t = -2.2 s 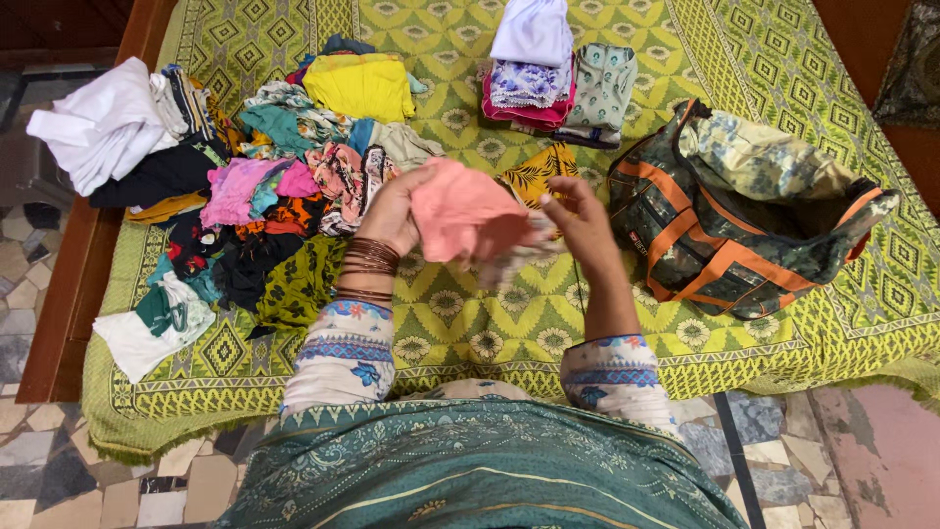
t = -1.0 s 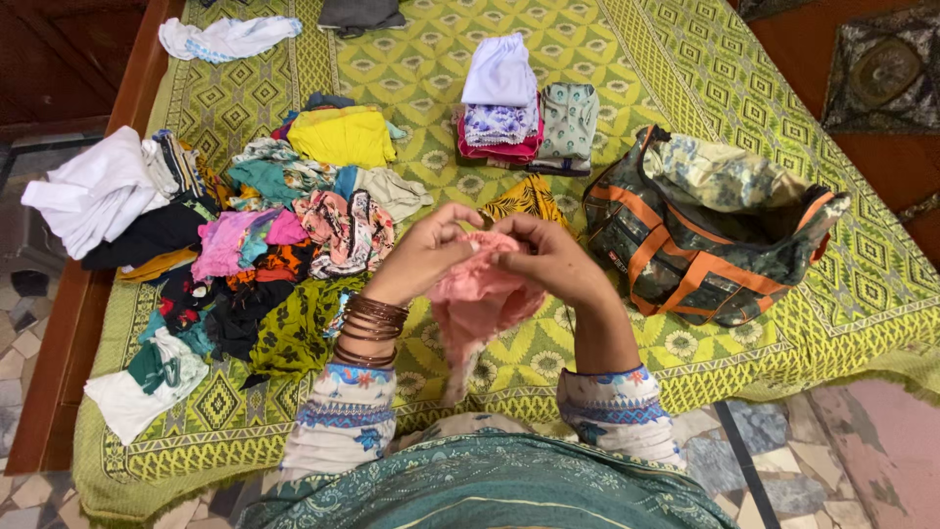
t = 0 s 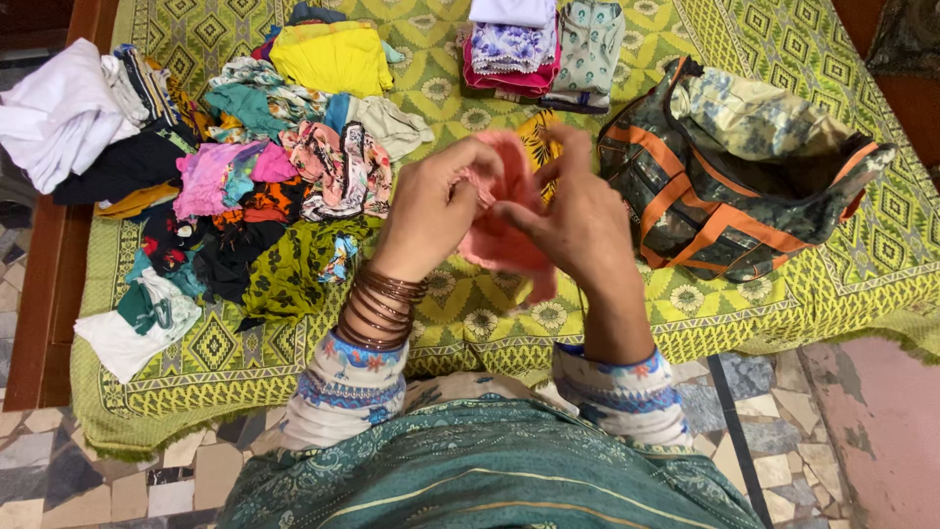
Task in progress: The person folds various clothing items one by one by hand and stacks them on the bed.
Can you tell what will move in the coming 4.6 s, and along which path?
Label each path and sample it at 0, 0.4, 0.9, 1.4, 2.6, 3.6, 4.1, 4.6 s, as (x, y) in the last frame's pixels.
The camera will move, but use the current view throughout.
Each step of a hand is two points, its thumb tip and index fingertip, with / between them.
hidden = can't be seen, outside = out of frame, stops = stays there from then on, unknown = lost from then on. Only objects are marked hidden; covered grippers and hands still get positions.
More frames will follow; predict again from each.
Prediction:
pink pants with floral cuffs: (502, 209) (498, 226) (483, 242) (480, 229) (479, 227) (451, 211) (457, 215) (465, 229)
left hand: (463, 178)/(488, 144) (486, 212)/(472, 174) (481, 207)/(480, 197) (450, 192)/(453, 160) (459, 201)/(488, 194) (408, 180)/(439, 170) (423, 160)/(418, 183) (455, 204)/(458, 208)
right hand: (524, 199)/(539, 171) (526, 178)/(521, 166) (499, 208)/(493, 195) (488, 213)/(489, 185) (475, 186)/(459, 175) (509, 186)/(497, 184) (498, 203)/(497, 182) (471, 208)/(468, 168)

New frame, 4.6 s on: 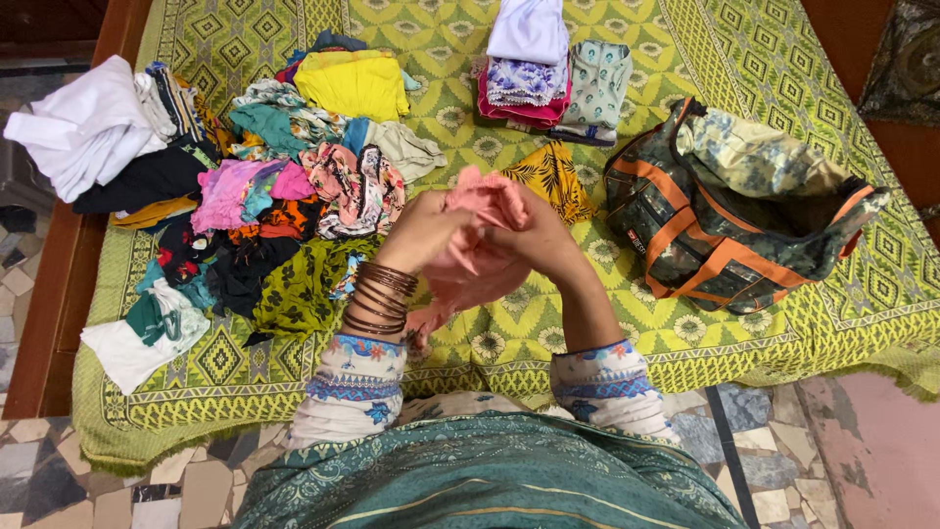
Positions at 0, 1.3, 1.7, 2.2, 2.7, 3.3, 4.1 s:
pink pants with floral cuffs: (477, 247) (472, 222) (477, 239) (461, 247) (418, 224) (423, 192) (426, 254)
left hand: (468, 222)/(470, 226) (442, 210)/(433, 166) (460, 213)/(473, 215) (439, 197)/(472, 195) (407, 184)/(436, 162) (345, 169)/(353, 160) (422, 198)/(394, 226)
right hand: (485, 226)/(484, 189) (498, 222)/(481, 201) (507, 211)/(494, 194) (467, 225)/(464, 207) (454, 178)/(458, 190) (627, 169)/(608, 177) (444, 214)/(468, 244)

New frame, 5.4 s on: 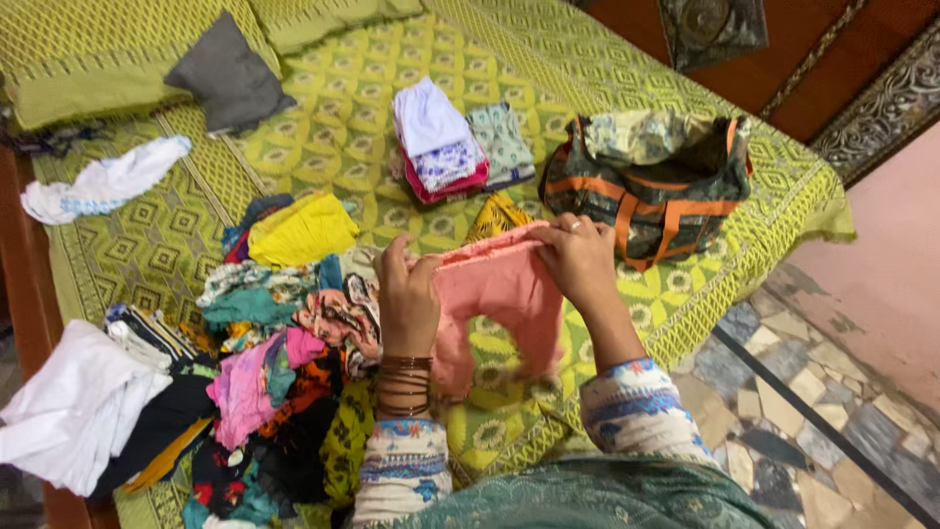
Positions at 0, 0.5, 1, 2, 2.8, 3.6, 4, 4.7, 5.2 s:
pink pants with floral cuffs: (493, 289) (492, 277) (508, 305) (495, 242) (485, 262) (483, 277) (475, 287) (476, 284) (464, 282)
left hand: (426, 274)/(432, 262) (423, 269)/(425, 271) (484, 303)/(479, 287) (491, 238)/(484, 184) (460, 292)/(444, 249) (457, 303)/(468, 300) (449, 324)/(451, 314) (441, 332)/(444, 328) (443, 327)/(436, 315)
right hand: (537, 246)/(533, 233) (550, 248)/(553, 219) (537, 246)/(532, 243) (543, 234)/(487, 250) (522, 267)/(526, 258) (497, 322)/(478, 326) (563, 283)/(556, 279) (581, 274)/(587, 265) (547, 280)/(548, 275)

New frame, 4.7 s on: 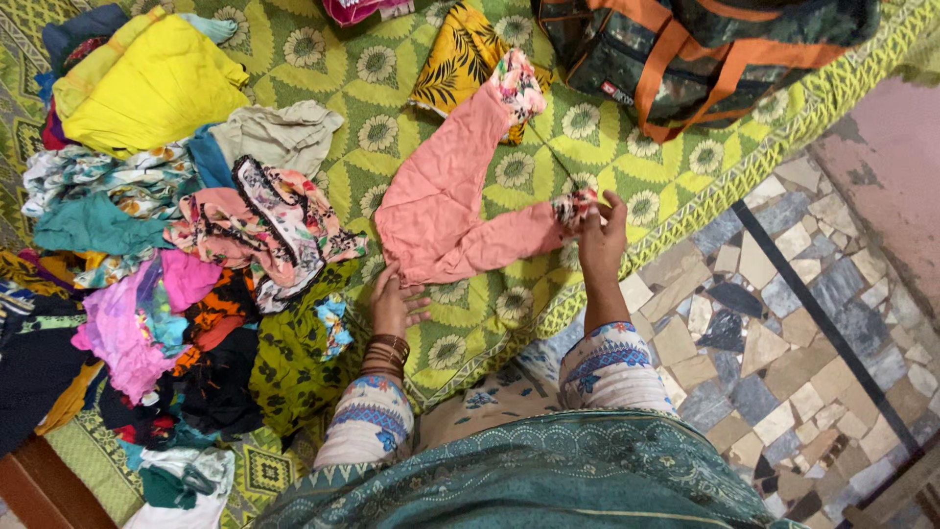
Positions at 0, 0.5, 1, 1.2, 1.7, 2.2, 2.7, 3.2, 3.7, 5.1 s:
pink pants with floral cuffs: (444, 209) (426, 199) (422, 150) (425, 145) (432, 122) (428, 155) (442, 202) (444, 204) (433, 206) (451, 177)
left hand: (395, 276)/(400, 263) (398, 268)/(388, 247) (368, 214)/(358, 215) (362, 200)/(351, 194) (379, 188)/(366, 186) (326, 205)/(325, 189) (372, 250)/(363, 240) (443, 278)/(453, 246) (457, 253)/(465, 215) (404, 214)/(394, 206)
right hand: (594, 208)/(605, 190) (543, 201)/(545, 191) (499, 59)/(494, 46) (483, 50)/(468, 36) (505, 26)/(495, 8) (562, 83)/(560, 68) (553, 164)/(560, 143) (535, 193)/(535, 174) (520, 147)/(521, 141) (528, 132)/(534, 112)

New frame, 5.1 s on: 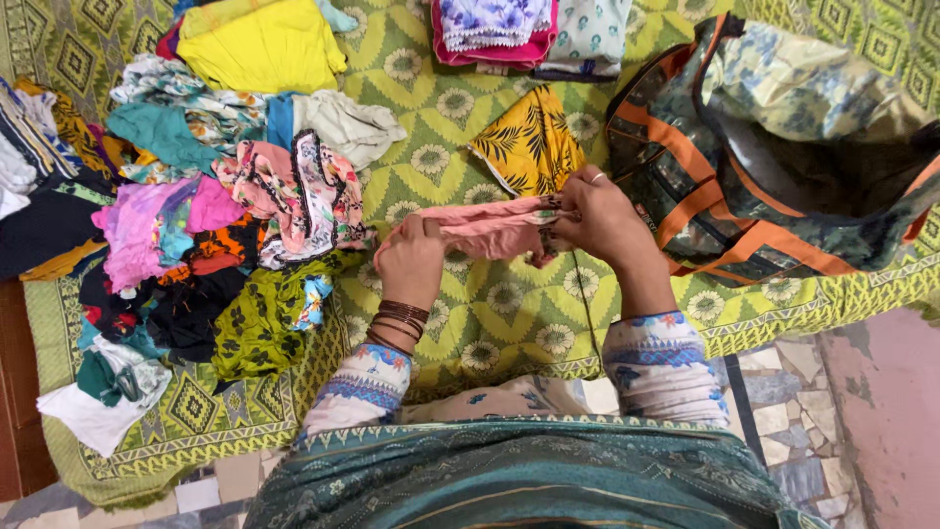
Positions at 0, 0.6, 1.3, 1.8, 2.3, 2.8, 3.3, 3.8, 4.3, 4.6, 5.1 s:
pink pants with floral cuffs: (482, 229) (475, 264) (438, 281) (461, 245) (475, 293) (472, 295) (462, 291) (456, 279) (451, 260) (441, 254) (465, 261)
left hand: (428, 240)/(422, 229) (418, 255)/(416, 247) (370, 265)/(378, 248) (407, 255)/(406, 243) (437, 333)/(439, 316) (441, 356)/(438, 328) (440, 358)/(437, 330) (396, 316)/(394, 295) (390, 297)/(410, 270) (405, 264)/(408, 236) (420, 254)/(390, 225)
right hand: (564, 224)/(576, 210) (599, 217)/(597, 184) (583, 250)/(586, 237) (586, 272)/(588, 268) (552, 363)/(551, 336) (548, 336)/(550, 322) (517, 336)/(527, 309) (431, 339)/(429, 312) (438, 289)/(433, 283) (454, 265)/(464, 250) (447, 266)/(448, 267)

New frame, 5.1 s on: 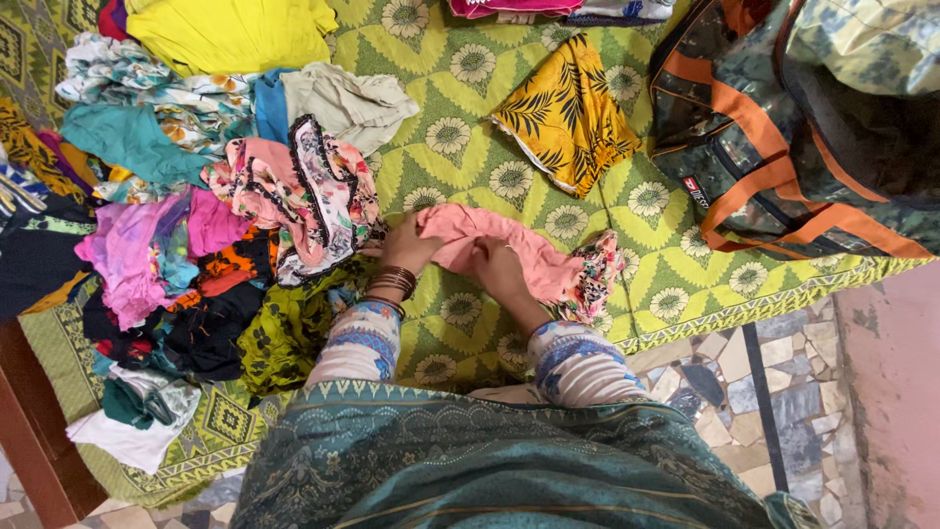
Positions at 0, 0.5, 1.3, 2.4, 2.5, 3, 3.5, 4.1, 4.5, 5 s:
pink pants with floral cuffs: (499, 247) (528, 257) (578, 293) (593, 314) stops
pink floral dress: (295, 191) (295, 191) (295, 191) (343, 198) (370, 204) (425, 259) (487, 378) (540, 374) (537, 345) (485, 262)
left hand: (446, 238)/(409, 205) (575, 308)/(561, 275) (528, 301)/(524, 288) (315, 250)/(309, 235) (317, 236)/(328, 229) (368, 235)/(357, 206) (513, 401)/(484, 346) (424, 415)/(373, 385) (310, 469)/(290, 487) (424, 389)/(440, 379)
right hand: (476, 249)/(475, 248) (559, 259)/(554, 266) (556, 305)/(573, 272) (394, 193)/(384, 179) (428, 194)/(394, 180) (477, 267)/(475, 269) (537, 376)/(518, 347) (747, 425)/(761, 406) (769, 378)/(817, 363) (597, 347)/(589, 339)

